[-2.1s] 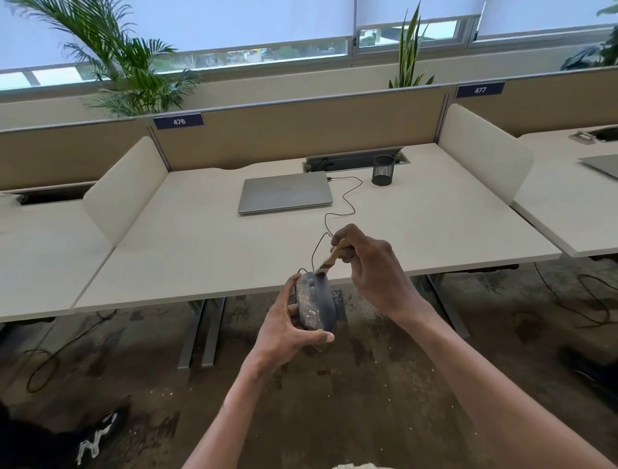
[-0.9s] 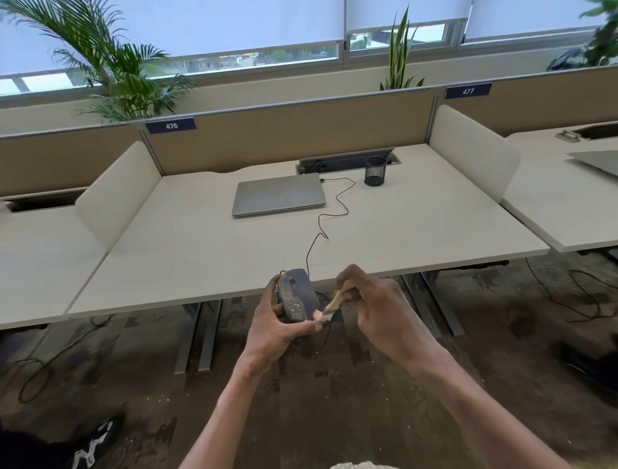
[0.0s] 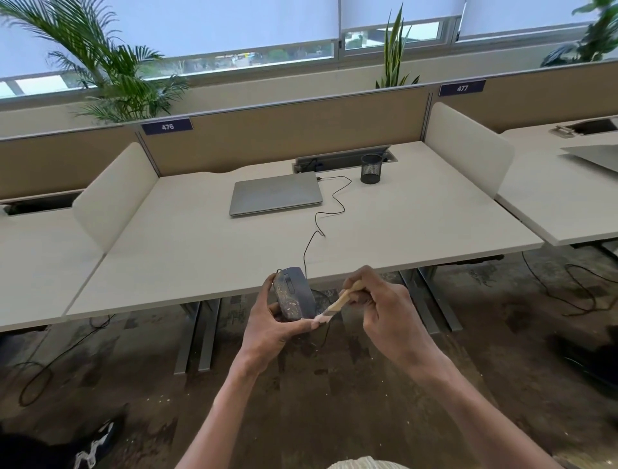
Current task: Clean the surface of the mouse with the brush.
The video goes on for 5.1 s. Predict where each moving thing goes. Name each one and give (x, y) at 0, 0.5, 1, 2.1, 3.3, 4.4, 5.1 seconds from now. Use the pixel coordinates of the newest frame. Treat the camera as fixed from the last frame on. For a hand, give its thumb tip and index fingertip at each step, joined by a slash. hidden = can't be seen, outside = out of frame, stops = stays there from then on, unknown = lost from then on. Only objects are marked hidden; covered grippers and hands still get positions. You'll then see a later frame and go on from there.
dark gray wired mouse: (295, 294) (308, 300) (306, 298) (295, 288) (301, 292) (298, 295) (299, 296)
small wooden-handled brush: (339, 303) (336, 267) (341, 254) (347, 293) (347, 282) (312, 254) (310, 245)
left hand: (323, 327)/(280, 272) (330, 339)/(292, 275) (329, 335)/(291, 272) (318, 321)/(279, 264) (329, 328)/(288, 267) (323, 328)/(281, 269) (321, 332)/(283, 270)
right hand: (364, 298)/(349, 285) (356, 257)/(346, 247) (363, 249)/(357, 240) (368, 290)/(366, 281) (375, 279)/(361, 264) (333, 242)/(317, 231) (331, 231)/(315, 222)

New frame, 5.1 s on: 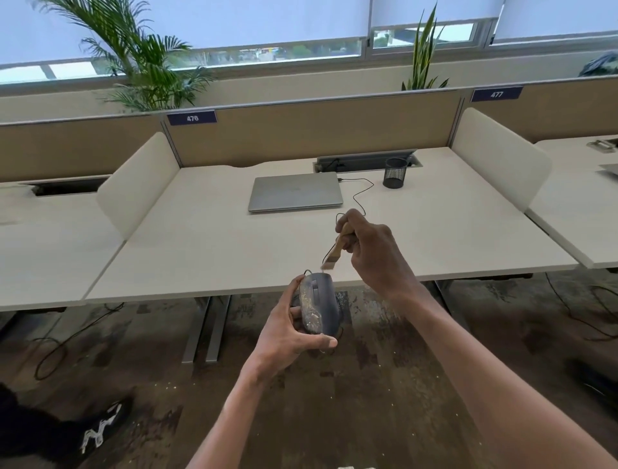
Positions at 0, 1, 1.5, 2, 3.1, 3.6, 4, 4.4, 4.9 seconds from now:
dark gray wired mouse: (319, 304) (314, 298) (308, 293) (314, 291) (315, 295) stops
small wooden-handled brush: (335, 251) (359, 261) (362, 290) (365, 304) (357, 307) (351, 307) (353, 312) (356, 314) (344, 310)
left hand: (341, 344)/(303, 275) (335, 334)/(302, 271) (329, 331)/(294, 269) (337, 331)/(300, 268) (336, 334)/(301, 272) stops
right hand: (358, 238)/(342, 229) (383, 258)/(378, 248) (386, 287)/(382, 277) (392, 300)/(386, 289) (377, 302)/(365, 287) (373, 300)/(363, 284) (369, 307)/(357, 288) (362, 318)/(354, 298) (358, 306)/(349, 289)

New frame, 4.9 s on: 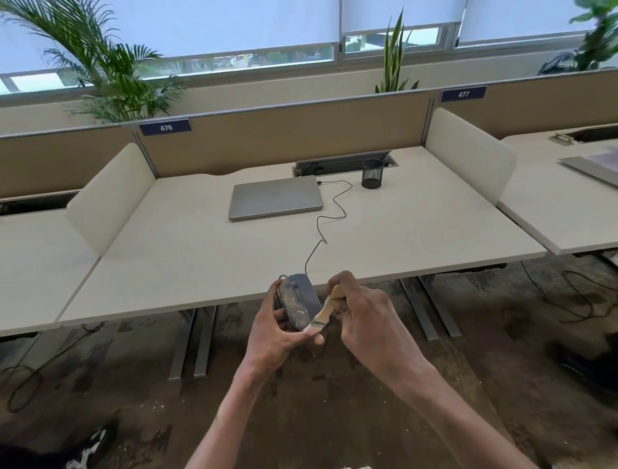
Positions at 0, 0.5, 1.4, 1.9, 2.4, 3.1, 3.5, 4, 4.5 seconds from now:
dark gray wired mouse: (300, 302) (302, 301) (299, 298) (305, 299) (308, 301) (311, 299) (308, 286) (315, 286) (316, 289)
small wooden-handled brush: (325, 311) (347, 314) (354, 310) (353, 290) hidden hidden hidden hidden hidden
left hand: (325, 337)/(284, 277) (325, 339)/(284, 276) (326, 337)/(281, 273) (329, 342)/(286, 271) (327, 347)/(291, 271) (324, 352)/(286, 272) (326, 326)/(282, 285) (323, 308)/(287, 281) (321, 311)/(287, 280)
right hand: (339, 306)/(329, 290) (366, 306)/(355, 296) (371, 311)/(368, 296) (364, 271)/(351, 275) (314, 262)/(320, 291) (318, 271)/(312, 287) (329, 268)/(322, 282) (339, 274)/(330, 284) (341, 279)/(331, 289)

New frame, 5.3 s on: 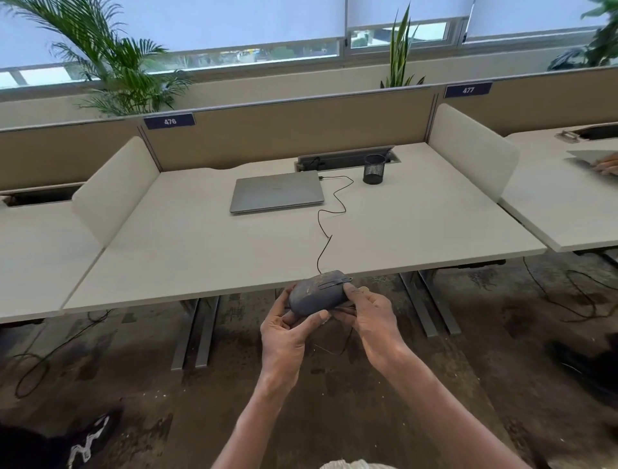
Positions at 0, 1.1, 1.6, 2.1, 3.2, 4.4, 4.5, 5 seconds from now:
dark gray wired mouse: (319, 293) (312, 331) (308, 335) (304, 332) (304, 332) (311, 330) (313, 330) (309, 328)
small wooden-handled brush: (345, 310) (364, 295) (351, 292) (344, 288) (330, 296) (360, 295) stops
left hand: (327, 318)/(301, 286) (315, 362)/(293, 322) (306, 363)/(289, 322) (303, 360)/(285, 321) (300, 358)/(283, 318) (311, 358)/(293, 316) (311, 359)/(295, 316) (307, 353)/(290, 312)
right hand: (347, 284)/(338, 297) (378, 285)/(368, 264) (369, 282)/(355, 263) (348, 278)/(349, 257) (345, 288)/(334, 271) (376, 287)/(369, 270) (373, 285)/(369, 267) (371, 287)/(367, 267)

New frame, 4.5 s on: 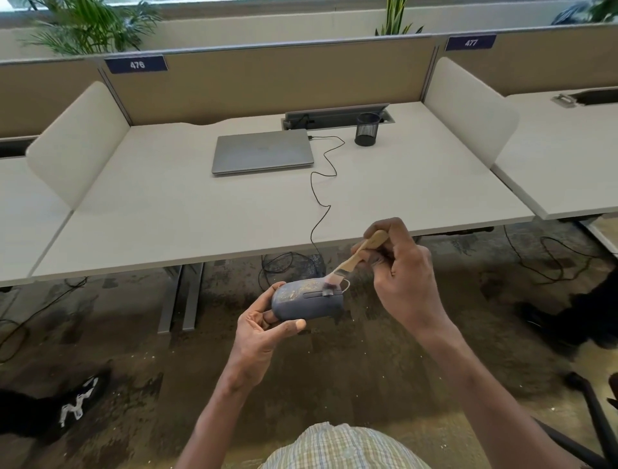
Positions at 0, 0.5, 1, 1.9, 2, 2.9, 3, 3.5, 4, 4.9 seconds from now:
dark gray wired mouse: (306, 299) (301, 296) (308, 302) (304, 315) (303, 314) (304, 308) (303, 307) (302, 311) (300, 312) (294, 306)
small wooden-handled brush: (355, 258) (356, 263) (363, 252) (351, 262) (348, 262) (344, 259) (350, 258) (341, 260) (344, 252) (363, 262)
left hand: (305, 329)/(286, 284) (300, 323)/(281, 280) (305, 330)/(286, 285) (297, 345)/(282, 298) (296, 344)/(280, 297) (303, 336)/(283, 292) (303, 334)/(283, 291) (299, 337)/(281, 293) (294, 341)/(278, 295) (284, 340)/(272, 291)
right hand: (371, 253)/(369, 235) (369, 255)/(367, 235) (378, 247)/(373, 227) (366, 254)/(356, 233) (364, 255)/(354, 234) (359, 248)/(351, 234) (365, 249)/(358, 231) (352, 250)/(344, 226) (347, 239)/(359, 194) (368, 248)/(377, 211)

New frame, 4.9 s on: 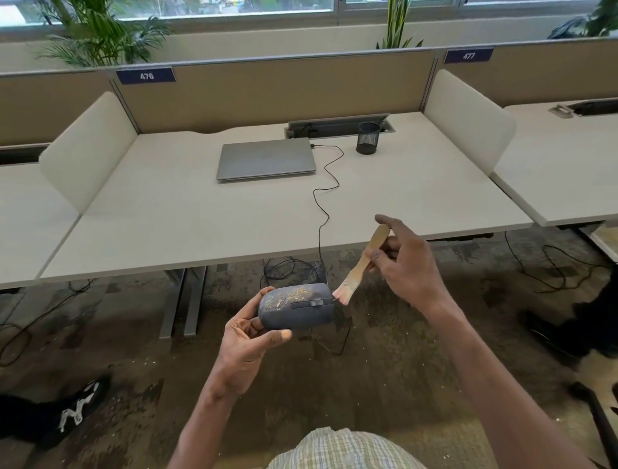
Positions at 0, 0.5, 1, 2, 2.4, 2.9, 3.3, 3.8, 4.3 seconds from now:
small wooden-handled brush: (362, 264) (347, 283) (372, 242) (341, 254) (350, 248) (352, 263) (346, 264) (350, 265) (358, 261)
left hand: (285, 340)/(274, 292) (270, 336)/(267, 289) (278, 329)/(265, 284) (285, 327)/(274, 282) (288, 329)/(276, 284) (284, 327)/(273, 283) (289, 329)/(277, 284) (296, 330)/(282, 284) (298, 329)/(285, 283)
right hand: (368, 250)/(376, 214) (351, 271)/(347, 260) (380, 235)/(387, 219) (344, 244)/(352, 211) (352, 238)/(358, 204) (353, 255)/(358, 229) (355, 258)/(354, 234) (366, 259)/(363, 235) (374, 254)/(368, 232)

